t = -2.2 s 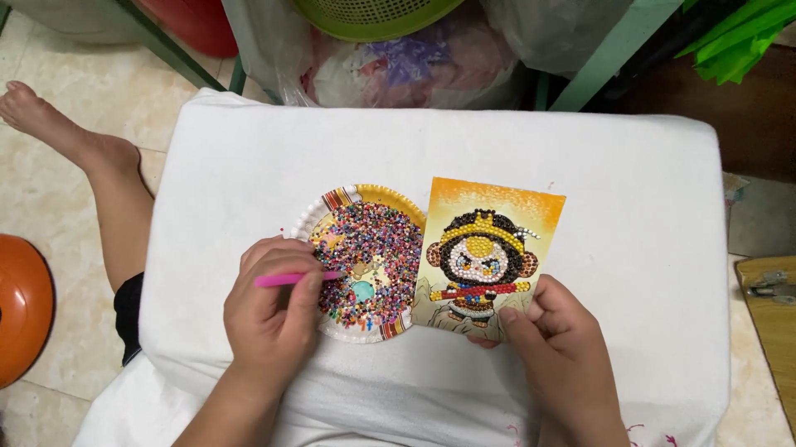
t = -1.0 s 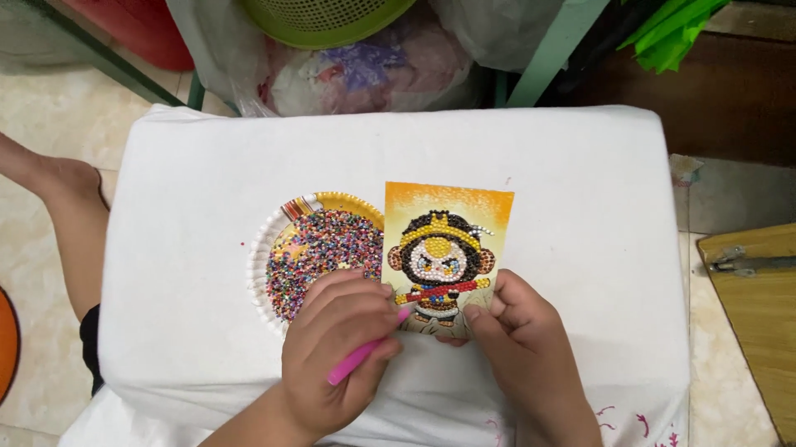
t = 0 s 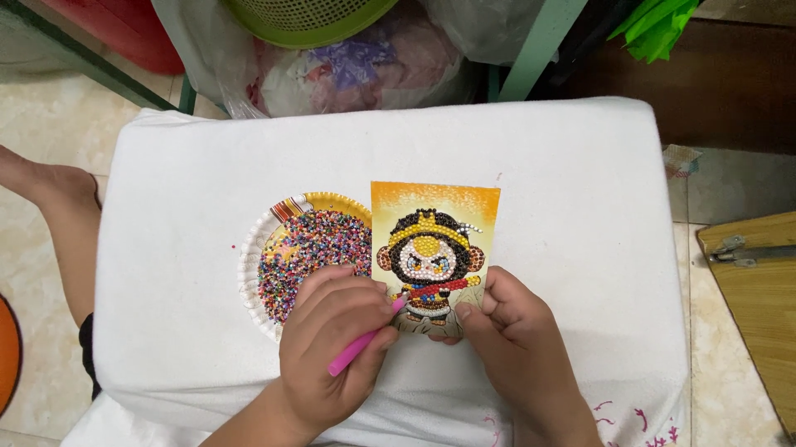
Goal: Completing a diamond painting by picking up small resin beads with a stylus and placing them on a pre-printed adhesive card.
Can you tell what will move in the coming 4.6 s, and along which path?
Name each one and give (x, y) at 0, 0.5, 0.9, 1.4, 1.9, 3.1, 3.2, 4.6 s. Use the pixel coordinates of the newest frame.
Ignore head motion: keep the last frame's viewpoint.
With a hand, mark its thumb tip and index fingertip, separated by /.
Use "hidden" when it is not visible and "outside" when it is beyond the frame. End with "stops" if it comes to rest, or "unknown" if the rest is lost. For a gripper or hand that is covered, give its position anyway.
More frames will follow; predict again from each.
pink stylus pen: (367, 337) (365, 334) (369, 332) (370, 332) (255, 298) (308, 297) (310, 297) (258, 281)
left hand: (388, 332)/(390, 315) (386, 328)/(387, 313) (391, 322)/(396, 309) (390, 322)/(397, 312) (271, 291)/(283, 284) (331, 296)/(330, 296) (333, 296)/(333, 295) (262, 274)/(282, 275)

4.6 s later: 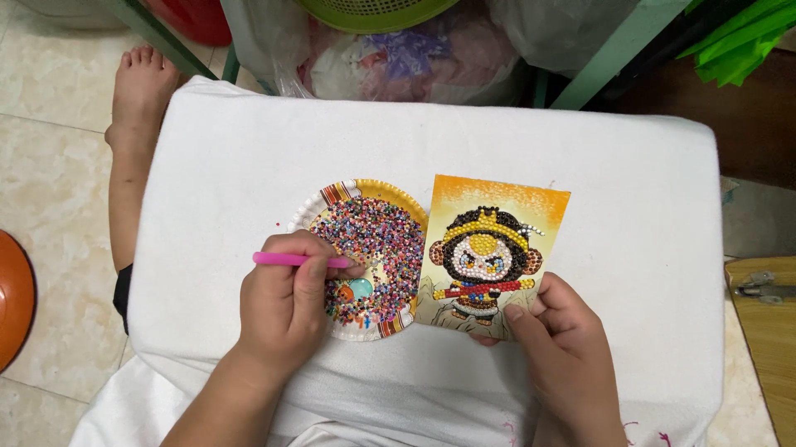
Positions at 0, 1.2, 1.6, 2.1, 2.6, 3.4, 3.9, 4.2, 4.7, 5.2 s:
pink stylus pen: (306, 261) (331, 273) (263, 253) (270, 266) (261, 266) (311, 272) (304, 265) (308, 263) (307, 269) (317, 275)
left hand: (312, 255)/(328, 257) (350, 271)/(359, 272) (274, 247)/(292, 255) (273, 257)/(304, 272) (258, 254)/(298, 262) (331, 265)/(336, 271) (322, 258)/(334, 263) (318, 256)/(336, 257) (320, 264)/(331, 275) (332, 267)/(337, 275)

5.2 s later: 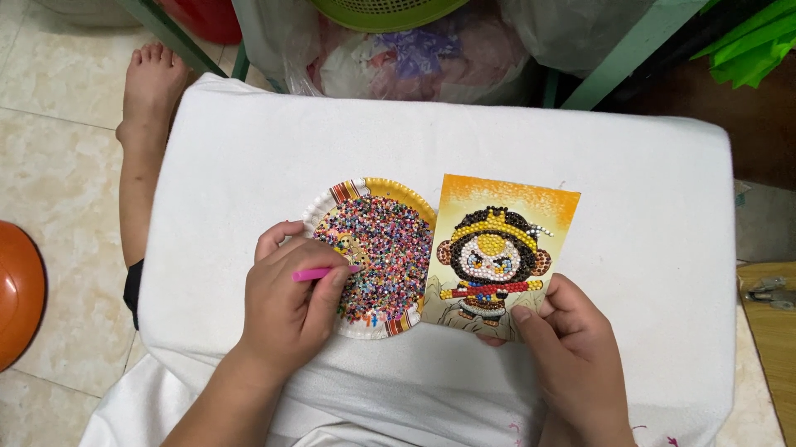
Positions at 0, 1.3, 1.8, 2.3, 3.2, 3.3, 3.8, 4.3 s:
pink stylus pen: (326, 273) (318, 271) (314, 264) (311, 261) (291, 269) (289, 269) (274, 286) (248, 251)
left hand: (342, 266)/(346, 274) (328, 264)/(339, 275) (326, 258)/(338, 270) (332, 252)/(330, 259) (326, 263)/(337, 260) (320, 263)/(332, 258) (309, 267)/(320, 263) (296, 247)/(271, 240)

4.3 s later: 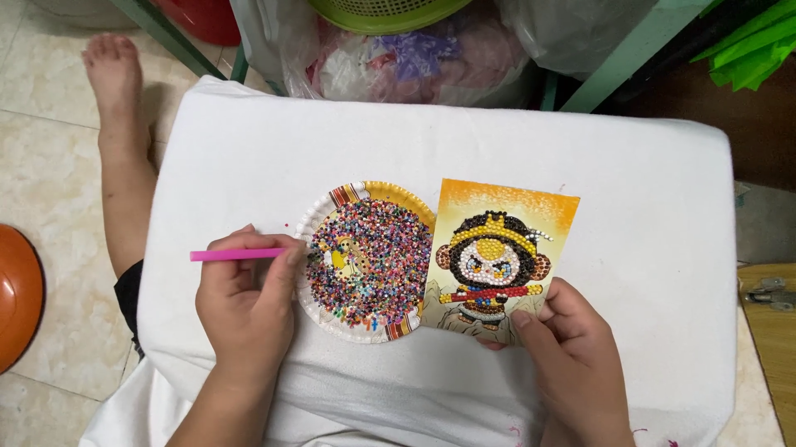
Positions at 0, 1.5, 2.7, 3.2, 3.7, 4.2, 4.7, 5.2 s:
pink stylus pen: (246, 255) (298, 275) (264, 298) (306, 291) (311, 288) (379, 341) (409, 321) (410, 315)
monkey diamond painting card: (498, 261) (489, 263) (491, 264) (493, 263) (490, 265) (484, 266) (479, 268) (476, 270)
left hand: (295, 251)/(269, 243) (321, 268)/(331, 266) (314, 268)/(299, 277) (339, 276)/(347, 278) (341, 275)/(347, 279) (424, 322)/(434, 303) (448, 304)/(458, 286) (452, 292)/(457, 273)
right hand: (516, 311)/(501, 291) (511, 310)/(498, 295) (514, 313)/(499, 288) (515, 315)/(499, 290) (511, 316)/(497, 295) (508, 312)/(493, 299) (509, 316)/(492, 299) (507, 317)/(492, 308)

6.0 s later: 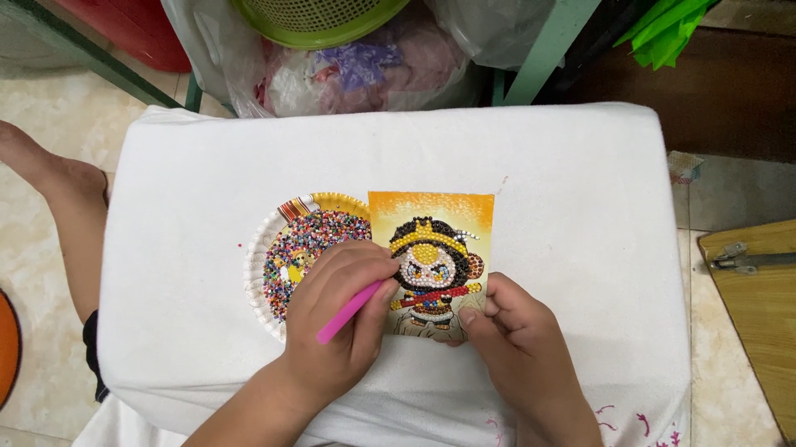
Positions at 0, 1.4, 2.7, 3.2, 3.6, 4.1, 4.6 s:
pink stylus pen: (354, 309) (264, 287) (327, 298) (308, 290) (271, 313) (292, 286) (334, 301)
monkey diamond painting card: (429, 266) (454, 257) (453, 258) (453, 258) (454, 258) (455, 258) (472, 245)
left hand: (388, 285)/(394, 269) (295, 282)/(299, 269) (330, 309)/(348, 277) (312, 301)/(321, 290) (281, 323)/(289, 323) (308, 284)/(316, 281) (349, 288)/(380, 296)
right hand: (463, 311)/(447, 299) (474, 304)/(460, 283) (473, 304)/(460, 286) (474, 303)/(460, 287) (473, 305)/(458, 282) (474, 303)/(460, 287) (486, 295)/(478, 280)

